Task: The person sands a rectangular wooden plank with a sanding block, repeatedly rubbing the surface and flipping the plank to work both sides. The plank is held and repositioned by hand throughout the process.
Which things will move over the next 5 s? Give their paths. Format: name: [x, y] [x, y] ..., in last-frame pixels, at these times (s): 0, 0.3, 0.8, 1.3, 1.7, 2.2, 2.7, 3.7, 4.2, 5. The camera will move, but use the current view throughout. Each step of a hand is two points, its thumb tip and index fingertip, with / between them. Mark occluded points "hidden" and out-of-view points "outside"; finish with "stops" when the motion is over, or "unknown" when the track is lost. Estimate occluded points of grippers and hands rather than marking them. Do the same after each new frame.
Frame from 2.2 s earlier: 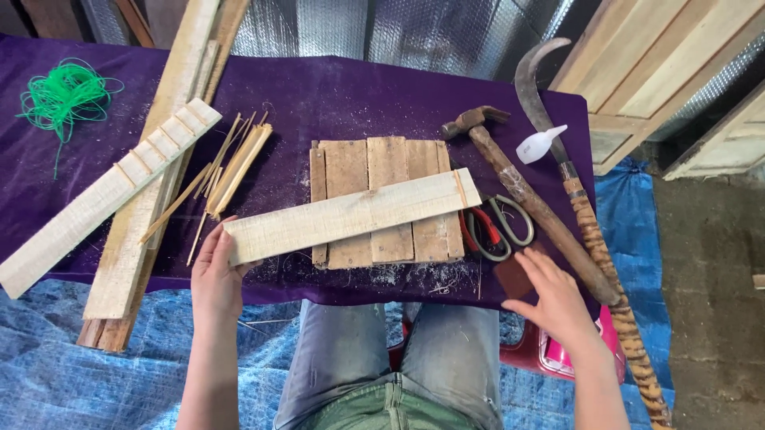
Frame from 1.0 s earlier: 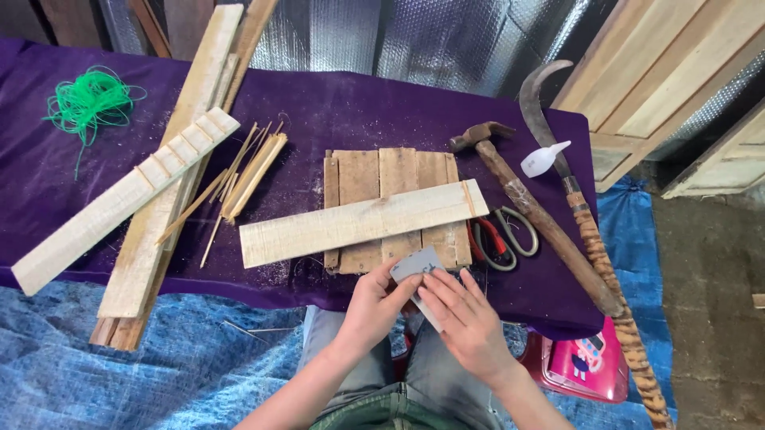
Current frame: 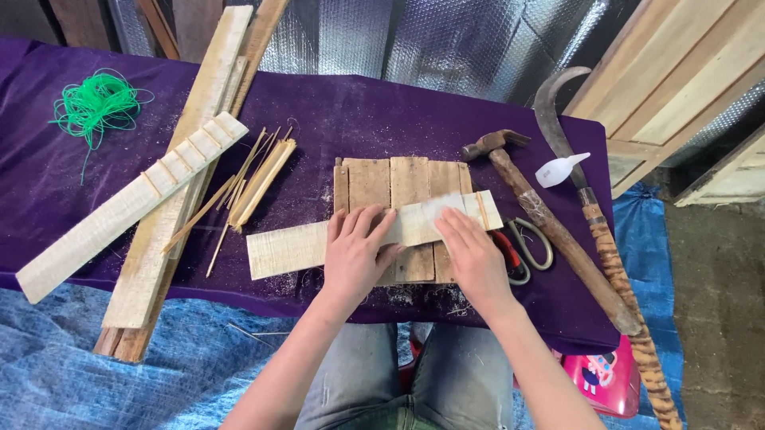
folded sandpaper with white backing: [446, 215] [450, 204] [457, 219] [457, 203] [438, 224] [458, 222] [443, 221] [505, 199] stops
right hand: [453, 242]/[436, 222] [454, 228]/[441, 207] [462, 243]/[446, 222] [459, 226]/[447, 207] [436, 252]/[422, 231] [461, 251]/[448, 228] [444, 244]/[429, 225] [507, 219]/[489, 203] stops

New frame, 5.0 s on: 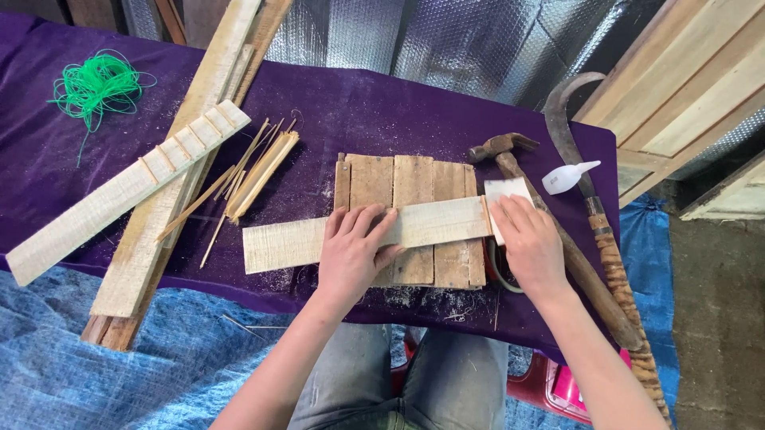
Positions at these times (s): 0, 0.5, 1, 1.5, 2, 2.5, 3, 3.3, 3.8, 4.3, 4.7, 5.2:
pale wooden plank with one cross strip: [373, 232] [372, 234] [373, 234] [377, 232] [422, 222] [422, 221] [438, 218] stops
folded sandpaper with white backing: [508, 202] [516, 222] [480, 209] [464, 222] [427, 224] [462, 226] [482, 223] [483, 199] [420, 208] [347, 228] [383, 224] [414, 227]
left hand: [405, 249]/[394, 215] [405, 250]/[395, 216] [404, 251]/[395, 213] [399, 252]/[390, 196] [409, 255]/[410, 190] [375, 248]/[370, 201] [391, 245]/[385, 200] [391, 251]/[377, 193] [321, 216]/[316, 191] [298, 215]/[298, 191] [368, 238]/[384, 232] [401, 255]/[421, 234]
right hand: [509, 223]/[493, 207] [516, 244]/[498, 227] [494, 237]/[468, 212] [482, 247]/[455, 220] [437, 249]/[419, 230] [465, 256]/[452, 229] [481, 249]/[469, 224] [482, 229]/[469, 198] [427, 235]/[411, 205] [350, 249]/[327, 228] [406, 256]/[406, 225] [462, 228]/[457, 199]

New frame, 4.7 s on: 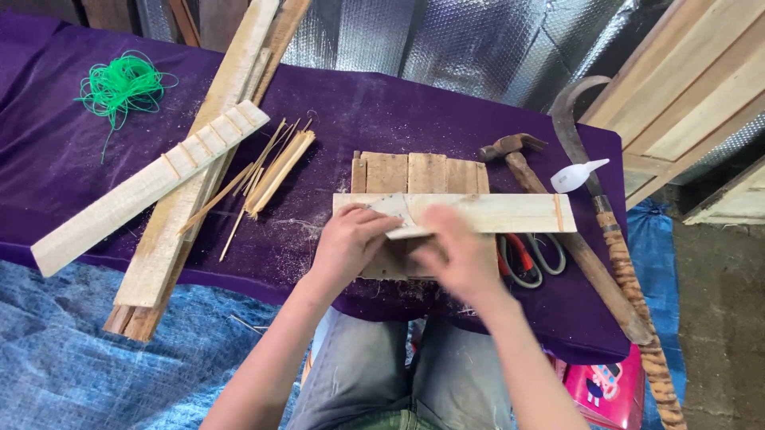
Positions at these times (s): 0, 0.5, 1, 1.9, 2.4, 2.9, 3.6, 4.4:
folded sandpaper with white backing: [398, 217] [428, 220] [383, 214] [412, 213] [402, 220] [338, 216] [422, 219] [470, 216]
left hand: [382, 230]/[398, 225] [415, 247]/[435, 227] [383, 239]/[395, 218] [404, 241]/[423, 221] [395, 242]/[407, 224] [330, 241]/[345, 223] [371, 226]/[373, 185] [391, 217]/[376, 189]
right hand: [420, 247]/[420, 217] [473, 222]/[468, 194] [438, 221]/[467, 194] [450, 227]/[467, 194] [458, 218]/[466, 193] [475, 218]/[467, 193] [389, 280]/[411, 216] [483, 235]/[473, 221]

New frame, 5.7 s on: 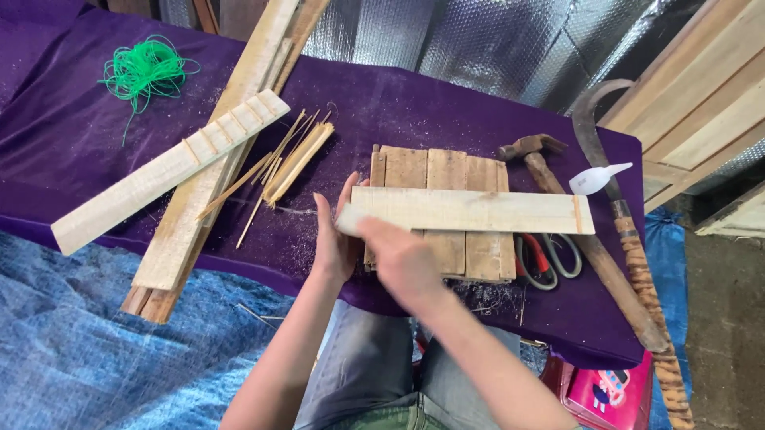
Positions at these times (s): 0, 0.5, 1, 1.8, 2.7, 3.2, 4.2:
folded sandpaper with white backing: [361, 222] [385, 209] [404, 226] [393, 210] [427, 212] [519, 205] [440, 222]
left hand: [310, 196]/[357, 171] [352, 196]/[361, 183] [366, 198]/[366, 184] [374, 177]/[369, 161] [374, 177]/[368, 167] [378, 209]/[368, 178] [404, 253]/[397, 201]
right hand: [377, 237]/[360, 225] [400, 223]/[377, 211] [413, 252]/[396, 238] [385, 233]/[369, 222] [425, 235]/[403, 228] [530, 233]/[516, 209] [438, 240]/[430, 231]

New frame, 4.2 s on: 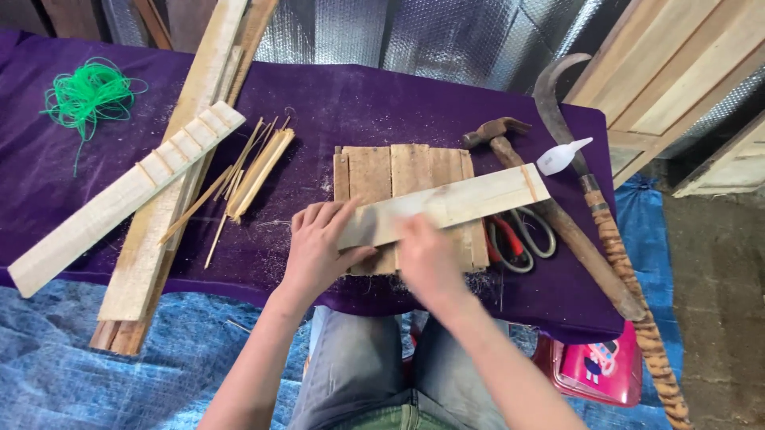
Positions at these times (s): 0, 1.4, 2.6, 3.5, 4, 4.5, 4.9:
pale wooden plank with one cross strip: [430, 209] [408, 215] [409, 217] stops
folded sandpaper with white backing: [406, 219] [437, 202] [448, 192] [326, 234] [513, 187] [412, 205] [379, 211]
left hand: [373, 254]/[359, 203] [298, 232]/[301, 223] [309, 242]/[294, 227] [316, 249]/[294, 238] [321, 250]/[296, 241] [319, 246]/[292, 237] [318, 245]/[296, 241]
right hand: [407, 237]/[398, 229] [463, 228]/[430, 204] [462, 220]/[439, 193] [335, 261]/[305, 237] [511, 212]/[500, 181] [407, 228]/[392, 202] [377, 237]/[361, 214]

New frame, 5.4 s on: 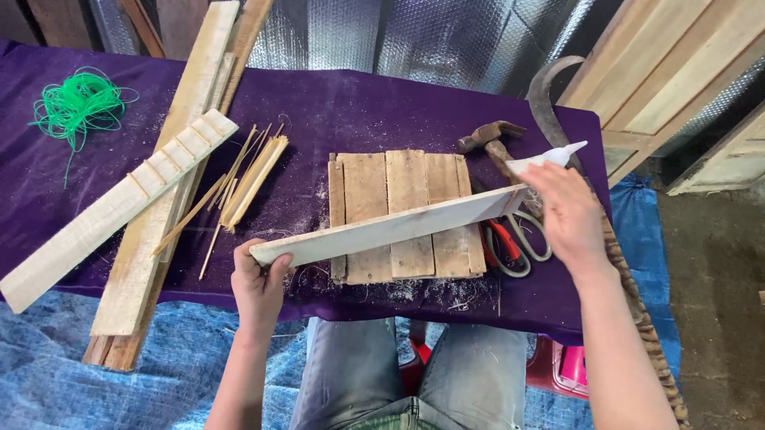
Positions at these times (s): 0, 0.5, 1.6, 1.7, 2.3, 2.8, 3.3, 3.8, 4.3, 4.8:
pale wooden plank with one cross strip: [393, 228] [386, 221] [369, 226] [368, 226] [363, 224] [362, 224] [363, 223] [362, 222] [364, 225] [372, 224]
folded sandpaper with white backing: [534, 167] [536, 174] [505, 188] [502, 195] [500, 194] [453, 203] [445, 197] [451, 204] [453, 215] [406, 231]
left hand: [289, 254]/[269, 248] [280, 242]/[274, 232] [441, 236]/[441, 201] [441, 235]/[441, 201] [441, 234]/[439, 200] [435, 233]/[426, 183] [425, 238]/[426, 158] [425, 233]/[431, 160] [339, 260]/[341, 212] [309, 261]/[304, 224]
right hand: [543, 187]/[518, 176] [549, 191]/[535, 172] [512, 212]/[494, 190] [509, 221]/[491, 199] [505, 224]/[485, 200] [479, 231]/[453, 205] [448, 224]/[439, 201] [463, 228]/[443, 206] [472, 244]/[447, 215] [423, 251]/[398, 233]

